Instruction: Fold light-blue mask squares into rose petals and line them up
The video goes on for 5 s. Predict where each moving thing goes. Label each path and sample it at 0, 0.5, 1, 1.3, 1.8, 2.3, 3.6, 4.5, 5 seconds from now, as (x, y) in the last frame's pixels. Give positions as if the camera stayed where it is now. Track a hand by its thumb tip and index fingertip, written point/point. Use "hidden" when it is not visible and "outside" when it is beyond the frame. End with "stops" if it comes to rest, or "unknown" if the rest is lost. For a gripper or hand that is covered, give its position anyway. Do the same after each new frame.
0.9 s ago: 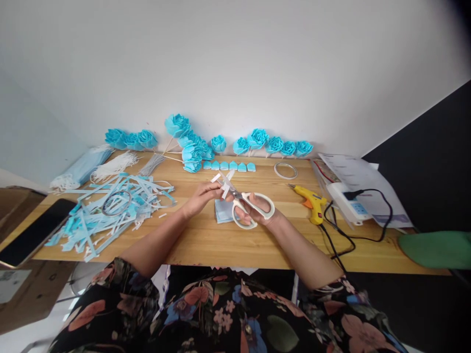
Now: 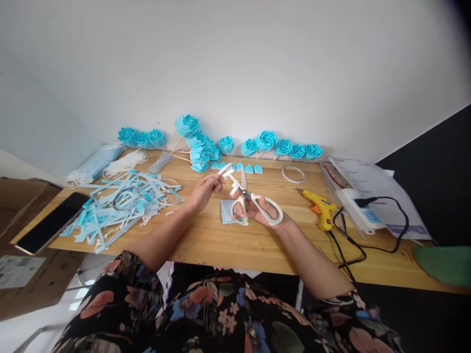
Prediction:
folded pale mask piece with white edge strips: (227, 174) (225, 180) (227, 185) (228, 184) (230, 184) (228, 184) (227, 177) (226, 183) (228, 183)
left hand: (219, 174)/(223, 184) (220, 173)/(227, 188) (228, 185)/(221, 199) (228, 186)/(218, 200) (226, 184)/(220, 199) (227, 186)/(226, 196) (219, 174)/(221, 185) (226, 181)/(219, 197) (225, 183)/(219, 198)
right hand: (263, 197)/(234, 199) (252, 201)/(230, 208) (257, 199)/(231, 205) (260, 196)/(233, 205) (260, 194)/(234, 204) (258, 195)/(234, 204) (259, 200)/(232, 201) (255, 199)/(230, 207) (259, 196)/(232, 207)

